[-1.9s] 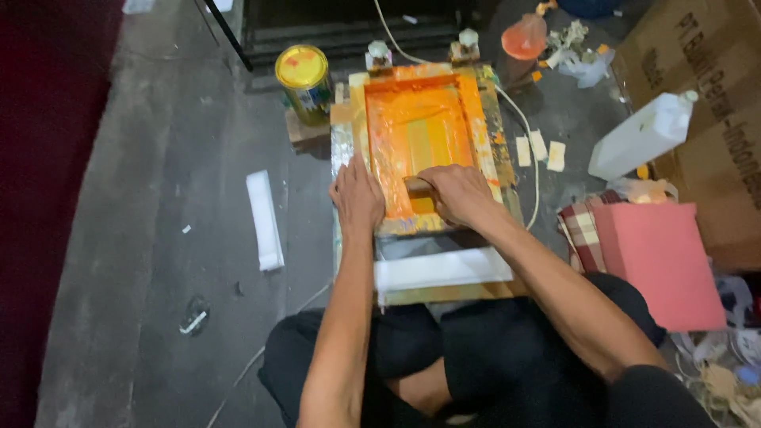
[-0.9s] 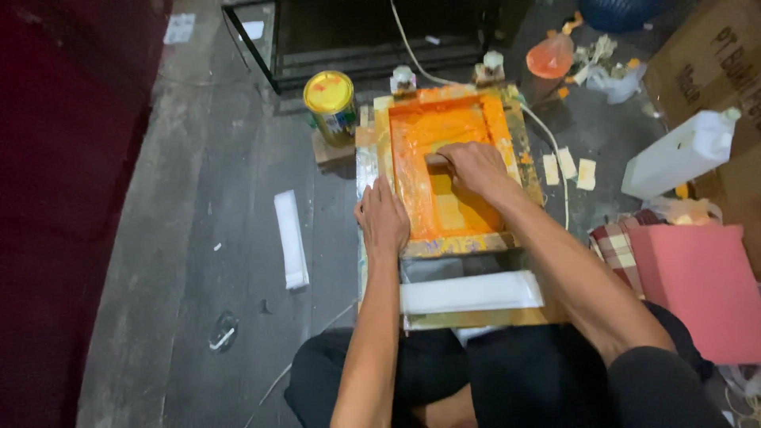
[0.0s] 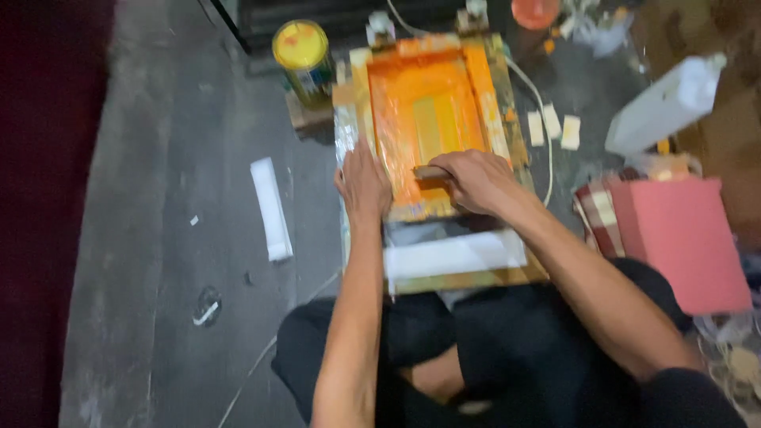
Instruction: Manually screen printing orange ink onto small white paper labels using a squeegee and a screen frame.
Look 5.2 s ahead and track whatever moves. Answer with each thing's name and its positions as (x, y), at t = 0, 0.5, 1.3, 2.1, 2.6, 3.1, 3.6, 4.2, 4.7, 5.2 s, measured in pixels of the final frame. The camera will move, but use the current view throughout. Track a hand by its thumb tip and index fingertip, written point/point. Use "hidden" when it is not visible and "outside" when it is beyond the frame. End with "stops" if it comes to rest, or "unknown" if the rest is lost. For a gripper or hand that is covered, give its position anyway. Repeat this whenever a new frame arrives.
wooden squeegee: (433, 175) (420, 123) (431, 167) (430, 181) (435, 185) (421, 118) (435, 194) (429, 126) (432, 177) (429, 147)
right hand: (452, 178)/(446, 185) (440, 128)/(433, 131) (450, 174)/(434, 168) (453, 186)/(436, 182) (450, 190)/(441, 192) (440, 129)/(431, 124) (457, 204)/(448, 205) (445, 131)/(429, 129) (456, 196)/(443, 184) (444, 152)/(436, 160)

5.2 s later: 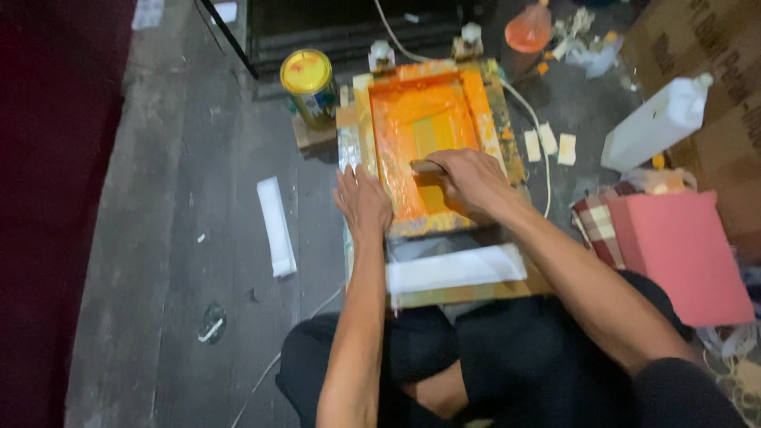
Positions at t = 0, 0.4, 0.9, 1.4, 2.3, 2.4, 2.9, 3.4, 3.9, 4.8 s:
wooden squeegee: (428, 168) (419, 147) (431, 211) (417, 138) (430, 211) (426, 194) (418, 145) (432, 217) (421, 151) (428, 208)
right hand: (443, 172)/(436, 180) (436, 151)/(427, 151) (449, 217)/(443, 220) (435, 144)/(429, 146) (453, 217)/(442, 221) (446, 201)/(429, 195) (432, 145)/(430, 151) (450, 221)/(446, 225) (438, 159)/(432, 160) (445, 214)/(445, 219)

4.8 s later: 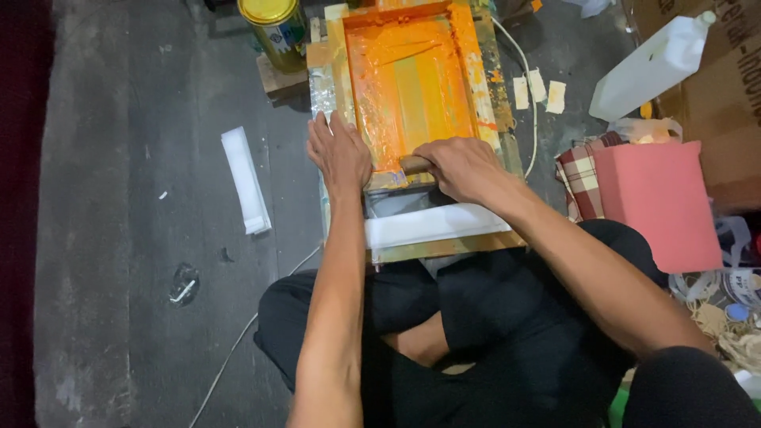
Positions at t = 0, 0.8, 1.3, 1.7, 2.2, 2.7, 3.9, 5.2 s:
wooden squeegee: (417, 164) (405, 109) (415, 159) (407, 88) (410, 135) (415, 157) (417, 161) (413, 156)
right hand: (436, 171)/(436, 176) (426, 115)/(418, 116) (437, 168)/(430, 169) (426, 106)/(417, 93) (434, 146)/(419, 141) (431, 163)/(429, 163) (439, 170)/(433, 171) (433, 165)/(434, 166)

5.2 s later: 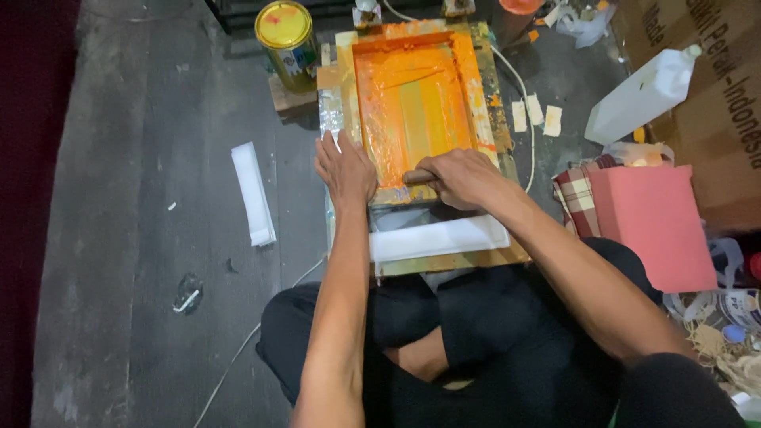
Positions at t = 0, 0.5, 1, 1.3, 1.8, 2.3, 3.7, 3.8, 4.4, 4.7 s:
wooden squeegee: (421, 177) (413, 97) (428, 183) (441, 199) (495, 150) (501, 150) (548, 101) stops
orange-inked wooden screen frame: (414, 112) (416, 119) (418, 121) (420, 125) (422, 118) (426, 125) (444, 99) (444, 95) stops
left hand: (359, 145)/(343, 134) (363, 146)/(353, 139) (362, 151)/(349, 140) (367, 159)/(351, 148) (368, 164)/(354, 151) (369, 167)/(354, 154) (394, 139)/(338, 95) (393, 129)/(335, 85) (395, 120)/(336, 77) (395, 122)/(336, 80)
right hand: (440, 186)/(441, 187) (431, 114)/(422, 109) (446, 194)/(440, 195) (449, 202)/(446, 205) (487, 142)/(510, 120) (488, 147)/(508, 126) (496, 193)/(495, 174) (463, 220)/(459, 200) (447, 239)/(442, 220) (438, 219)/(439, 205)

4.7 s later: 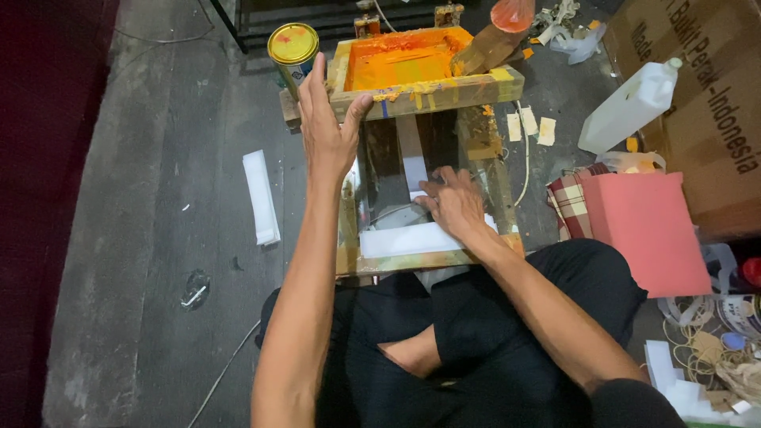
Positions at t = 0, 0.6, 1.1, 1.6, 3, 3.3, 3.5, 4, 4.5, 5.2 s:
orange-inked wooden screen frame: (416, 69) (417, 69) (415, 68) (415, 76) (409, 111) stops
white paper label strip: (411, 151) (410, 156) (391, 151) (411, 206) (448, 219) (443, 223) (422, 229) (261, 203) (247, 180) (254, 177)
left hand: (372, 94)/(320, 57) (370, 96)/(319, 59) (368, 85)/(318, 45) (376, 117)/(352, 91) (454, 214)/(456, 210) (427, 220)/(425, 217) (402, 223)/(401, 221) (214, 181)/(203, 170) (236, 213)/(232, 210) (251, 208)/(250, 203)
right hand: (420, 197)/(422, 185) (417, 204)/(421, 187) (408, 193)/(409, 183) (455, 232)/(449, 221) (469, 216)/(474, 169) (482, 218)/(477, 188) (458, 234)/(448, 215) (299, 217)/(304, 230) (272, 202)/(273, 201) (273, 200)/(277, 201)

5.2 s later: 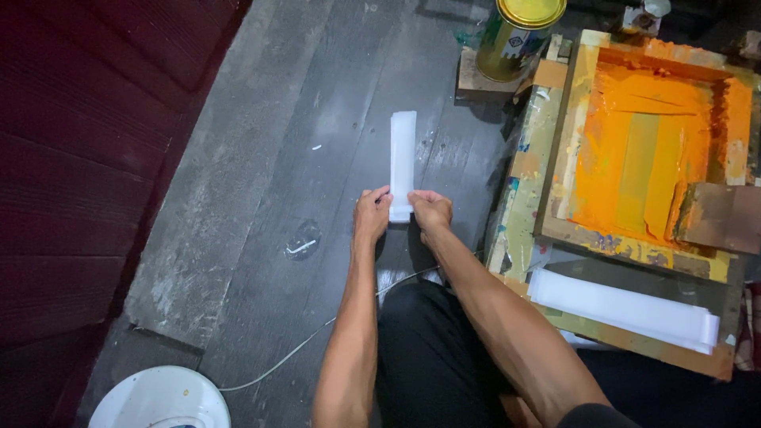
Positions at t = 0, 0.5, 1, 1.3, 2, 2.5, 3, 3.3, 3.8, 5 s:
orange-inked wooden screen frame: (650, 155) (650, 155) (650, 155) (650, 155) (650, 155) (650, 155) (650, 155) (650, 155) (640, 167) (726, 132)
white paper label strip: (403, 162) (404, 164) (405, 161) (409, 180) stops
white paper label strip: hidden hidden hidden hidden (633, 352) (633, 352) (633, 352) (661, 352) outside (694, 258)
left hand: (390, 198)/(389, 190) (392, 202)/(391, 191) (392, 197)/(390, 187) (429, 198)/(420, 177) (575, 345)/(580, 316) (583, 334)/(586, 311) (593, 327)/(583, 328) (639, 326)/(645, 324) (617, 298)/(637, 254) outside
right hand: (412, 195)/(414, 195) (413, 199)/(414, 198) (415, 197)/(418, 190) (466, 206)/(468, 192) (660, 375)/(653, 342) (659, 366)/(652, 337) (657, 376)/(651, 344) (683, 371)/(691, 363) outside (660, 323)/(658, 284)

